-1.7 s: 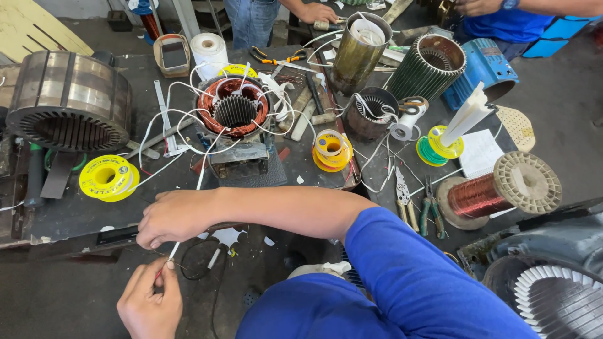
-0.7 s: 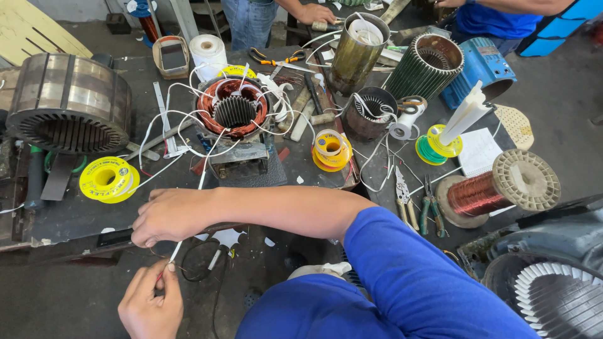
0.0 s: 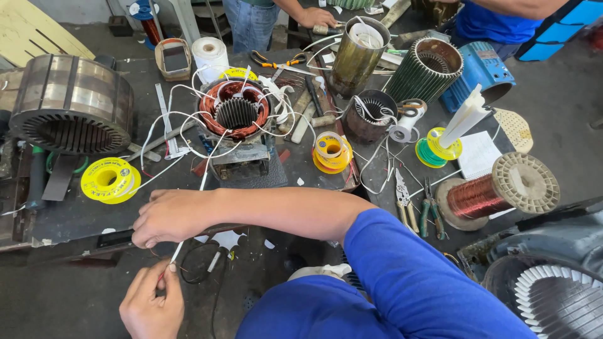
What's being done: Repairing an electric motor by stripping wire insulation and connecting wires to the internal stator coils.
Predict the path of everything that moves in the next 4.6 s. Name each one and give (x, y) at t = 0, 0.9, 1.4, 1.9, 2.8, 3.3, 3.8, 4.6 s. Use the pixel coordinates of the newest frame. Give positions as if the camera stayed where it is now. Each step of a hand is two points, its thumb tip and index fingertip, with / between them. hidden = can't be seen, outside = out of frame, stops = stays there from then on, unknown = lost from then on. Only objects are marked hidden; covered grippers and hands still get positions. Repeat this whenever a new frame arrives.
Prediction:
right hand: (149, 247)/(156, 245) (149, 247)/(156, 245) (148, 247)/(155, 245) (147, 247)/(154, 246) (146, 246)/(153, 245) (147, 247)/(153, 247) (139, 253)/(121, 251) (276, 236)/(272, 231)

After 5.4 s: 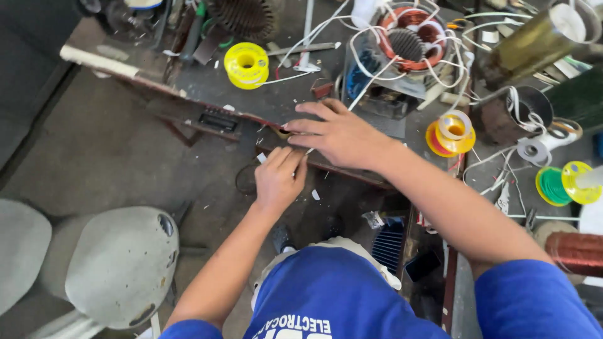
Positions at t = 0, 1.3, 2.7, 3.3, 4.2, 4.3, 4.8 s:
white-sleeved lead wire with red tip: (352, 105) (347, 107) (346, 91) (352, 101) (366, 81) (365, 79) (356, 100)
left hand: (305, 155)/(305, 154) (299, 151)/(305, 154) (294, 141)/(298, 136) (298, 145)/(305, 146) (302, 142)/(309, 142) stops
right hand: (311, 140)/(295, 138) (308, 153)/(304, 151) (298, 132)/(304, 134) (314, 150)/(309, 147) (299, 122)/(293, 124) (302, 125)/(299, 128) (327, 150)/(317, 148)

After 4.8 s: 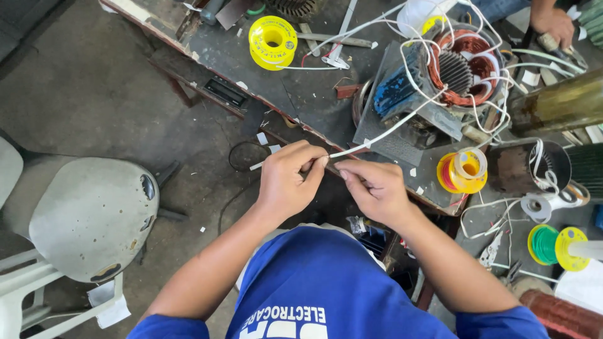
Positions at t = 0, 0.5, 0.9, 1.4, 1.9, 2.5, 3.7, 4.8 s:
white-sleeved lead wire with red tip: (391, 129) (392, 131) (389, 126) (386, 128) (387, 130) (389, 136) (394, 147) (391, 148)
left hand: (321, 157)/(328, 161) (321, 163)/(329, 166) (319, 166)/(326, 169) (316, 168)/(314, 167) (315, 161)/(315, 147) (331, 184)/(338, 175) (346, 195)/(352, 193) (350, 196)/(355, 190)
right hand: (342, 172)/(332, 168) (326, 164)/(321, 159) (321, 159)/(314, 149) (322, 167)/(321, 163) (324, 168)/(322, 167) (339, 185)/(340, 179) (348, 195)/(345, 205) (363, 200)/(360, 199)

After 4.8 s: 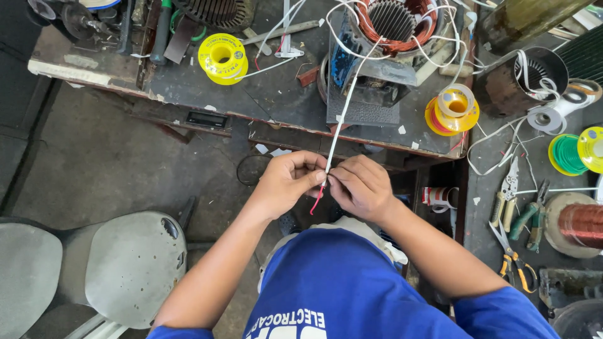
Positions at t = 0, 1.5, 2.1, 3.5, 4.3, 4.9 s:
right hand: (329, 173)/(328, 173) (335, 169)/(337, 179) (348, 176)/(347, 171) (339, 172)/(340, 181) (339, 178)/(334, 179) (340, 167)/(337, 161)

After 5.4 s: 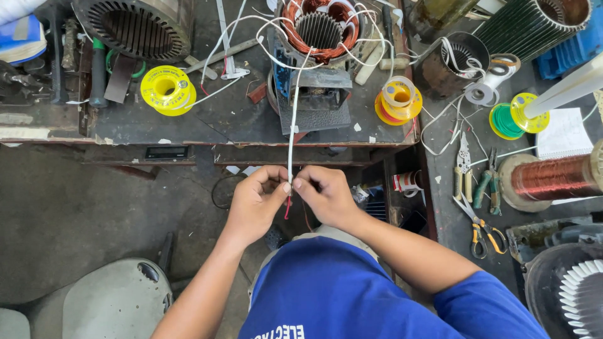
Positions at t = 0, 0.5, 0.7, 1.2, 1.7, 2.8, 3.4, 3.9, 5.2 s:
right hand: (295, 180)/(299, 192) (299, 182)/(296, 176) (296, 180)/(295, 179) (294, 175)/(296, 185) (296, 178)/(296, 184) (300, 179)/(299, 187) (297, 179)/(295, 180) (305, 172)/(300, 165) (298, 181)/(297, 176)

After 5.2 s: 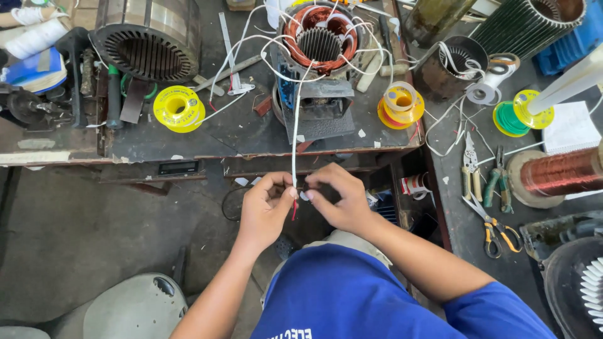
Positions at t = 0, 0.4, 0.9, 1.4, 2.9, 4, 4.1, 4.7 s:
white-sleeved lead wire with red tip: (296, 127) (295, 133) (301, 128) (304, 132) (310, 126) (301, 122) stops
left hand: (291, 189)/(293, 182) (294, 188)/(295, 181) (298, 192)/(299, 184) (295, 192)/(299, 188) (316, 192)/(315, 184) (333, 175)/(330, 172) (332, 172)/(328, 169) (333, 163)/(329, 161)
right hand: (305, 189)/(305, 184) (304, 183)/(304, 185) (307, 185)/(308, 170) (306, 194)/(307, 192) (473, 192)/(485, 187) (458, 190)/(480, 179) (458, 189)/(480, 178) (477, 182)/(483, 186)

